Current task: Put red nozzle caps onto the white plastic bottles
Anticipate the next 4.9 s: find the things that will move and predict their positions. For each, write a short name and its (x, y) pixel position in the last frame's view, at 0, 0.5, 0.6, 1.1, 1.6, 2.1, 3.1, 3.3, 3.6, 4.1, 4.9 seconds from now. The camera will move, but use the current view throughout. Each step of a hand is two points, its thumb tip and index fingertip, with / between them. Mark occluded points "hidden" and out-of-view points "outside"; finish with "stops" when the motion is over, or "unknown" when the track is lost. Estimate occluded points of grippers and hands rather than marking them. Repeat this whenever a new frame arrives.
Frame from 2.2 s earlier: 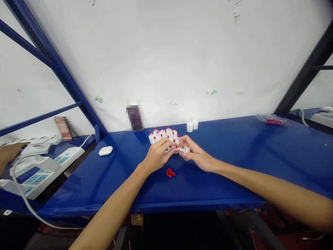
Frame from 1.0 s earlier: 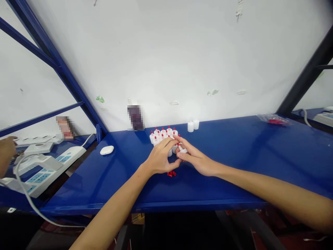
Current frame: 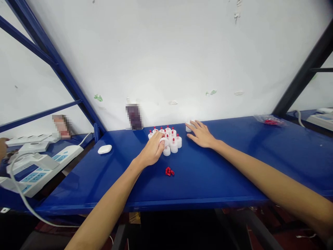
white plastic nozzle lid: (163, 140) (160, 143) (160, 144) (168, 159) (175, 152) (162, 144) hidden hidden hidden hidden hidden
white plastic nozzle lid: (188, 124) (188, 128) (189, 128) (186, 129) (186, 130) (186, 130) (179, 166) (179, 168) (180, 169) (181, 170) (183, 160)
small red nozzle cap: hidden hidden hidden hidden hidden hidden hidden hidden hidden (173, 173) (177, 158)
left hand: (165, 141)/(167, 141) (161, 139)/(160, 145) (159, 136)/(158, 145) (169, 155)/(164, 156) (174, 148)/(172, 151) (169, 150)/(164, 146) (159, 148)/(158, 148) (158, 148)/(157, 149) (157, 148)/(156, 149) (157, 145)/(158, 146) (162, 148)/(164, 147)
right hand: (188, 134)/(186, 125) (190, 133)/(185, 124) (190, 133)/(186, 124) (188, 136)/(182, 129) (188, 137)/(181, 129) (188, 137)/(181, 130) (182, 175)/(176, 171) (182, 177)/(175, 172) (183, 177)/(174, 172) (184, 178)/(174, 176) (181, 170)/(177, 161)

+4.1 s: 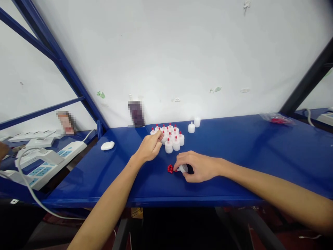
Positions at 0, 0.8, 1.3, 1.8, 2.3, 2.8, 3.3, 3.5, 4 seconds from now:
white plastic nozzle lid: (183, 168) (185, 157) (183, 153) (186, 148) (191, 137) (190, 144) (187, 148) (186, 147) (181, 147)
small red nozzle cap: (175, 171) (179, 155) (178, 147) (182, 143) (186, 133) hidden hidden hidden hidden
left hand: (159, 142)/(160, 144) (164, 145)/(166, 144) (165, 139)/(167, 137) (163, 140)/(159, 146) (166, 142)/(165, 139) (166, 144)/(167, 137) (174, 151)/(180, 147) (174, 152)/(180, 148) (171, 151)/(176, 151)
right hand: (186, 176)/(176, 173) (183, 168)/(179, 159) (182, 156)/(176, 155) (187, 149)/(184, 143) (190, 139)/(194, 133) (193, 146)/(189, 145) (184, 152)/(183, 147) (184, 150)/(182, 148) (183, 148)/(176, 146)

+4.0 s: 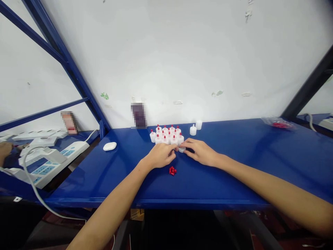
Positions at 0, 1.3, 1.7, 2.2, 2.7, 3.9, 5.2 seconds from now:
white plastic nozzle lid: (193, 129) (192, 129) (189, 134) (185, 148) (182, 153) (174, 148) (183, 143)
small red nozzle cap: hidden hidden hidden (178, 146) (178, 147) hidden (181, 139)
left hand: (173, 153)/(177, 152) (179, 168)/(178, 167) (182, 169)/(177, 169) (181, 150)/(177, 155) (178, 143)/(177, 147) (176, 148)/(173, 151) (179, 153)/(182, 137)
right hand: (185, 151)/(177, 148) (195, 135)/(191, 127) (194, 139)/(186, 134) (188, 147)/(179, 149) (186, 152)/(178, 153) (185, 158)/(190, 156) (183, 150)/(182, 144)

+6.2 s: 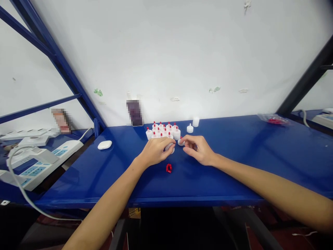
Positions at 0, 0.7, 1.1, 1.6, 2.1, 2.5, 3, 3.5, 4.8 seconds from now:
white plastic nozzle lid: (190, 128) (190, 128) (190, 128) (189, 128) (191, 128) (193, 123) (180, 150) (181, 146) (178, 147)
small red nozzle cap: hidden hidden hidden (172, 165) (173, 159) (176, 148) (171, 139) (177, 139) (176, 141)
left hand: (173, 147)/(175, 145) (175, 146)/(172, 138) (174, 163)/(172, 164) (175, 165)/(172, 165) (176, 159)/(173, 161) (176, 147)/(176, 150) (174, 138)/(173, 140) (179, 145)/(178, 139) (177, 152)/(179, 141)
right hand: (182, 150)/(179, 145) (184, 143)/(177, 133) (186, 145)/(179, 137) (191, 137)/(190, 138) (194, 134)/(190, 128) (196, 129)/(191, 121) (185, 151)/(177, 151) (185, 147)/(179, 146) (181, 152)/(173, 148)

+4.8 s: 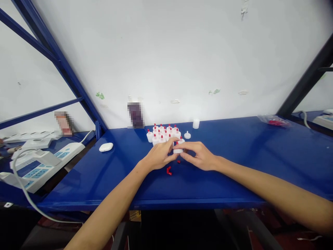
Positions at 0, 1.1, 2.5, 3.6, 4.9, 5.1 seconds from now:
white plastic nozzle lid: (178, 149) (181, 140) hidden hidden hidden hidden
white plastic nozzle lid: (187, 135) (187, 135) (187, 135) (188, 144) (184, 147) (184, 146)
small red nozzle cap: (178, 162) (178, 162) hidden (179, 151) (179, 143) (179, 143)
left hand: (177, 154)/(179, 143) (179, 155)/(181, 155) (178, 154)/(186, 140) (182, 154)/(180, 155) (179, 145)/(181, 146) (178, 145)/(178, 136)
right hand: (182, 154)/(174, 150) (184, 142)/(176, 140) (189, 141)/(187, 142) (188, 145)/(186, 147) (182, 147)/(177, 151) (181, 146)/(177, 150)

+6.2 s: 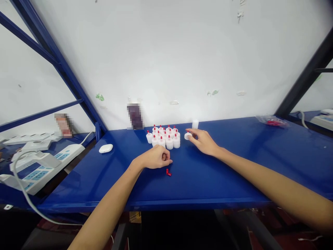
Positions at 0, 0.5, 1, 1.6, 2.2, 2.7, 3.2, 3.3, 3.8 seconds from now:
white plastic nozzle lid: (188, 136) (187, 139) (184, 142) (183, 141) (183, 141) hidden hidden hidden hidden
white plastic nozzle lid: hidden hidden (196, 121) (194, 123) (192, 132) (183, 144) (184, 148) stops
stack of white nozzle lids: (195, 124) (195, 124) (195, 124) (195, 126) (192, 136) stops
small red nozzle cap: (187, 131) (186, 134) (185, 138) (183, 137) (183, 137) (183, 137) (183, 137) (183, 137) hidden
small red nozzle cap: hidden (172, 161) (171, 157) (171, 153) (169, 143) (173, 144) (174, 141) (176, 143) (176, 145)
left hand: (173, 164)/(166, 166) (171, 162)/(170, 163) (168, 159)/(171, 160) (169, 155)/(172, 155) (168, 145)/(171, 145) (171, 145)/(175, 142) (173, 145)/(176, 141) stops
right hand: (188, 136)/(185, 131) (189, 141)/(184, 139) (186, 145)/(181, 144) (193, 130)/(192, 121) (193, 135)/(189, 131) (186, 145)/(180, 146) (185, 149)/(183, 152) (185, 149)/(182, 152) (184, 151)/(176, 144)

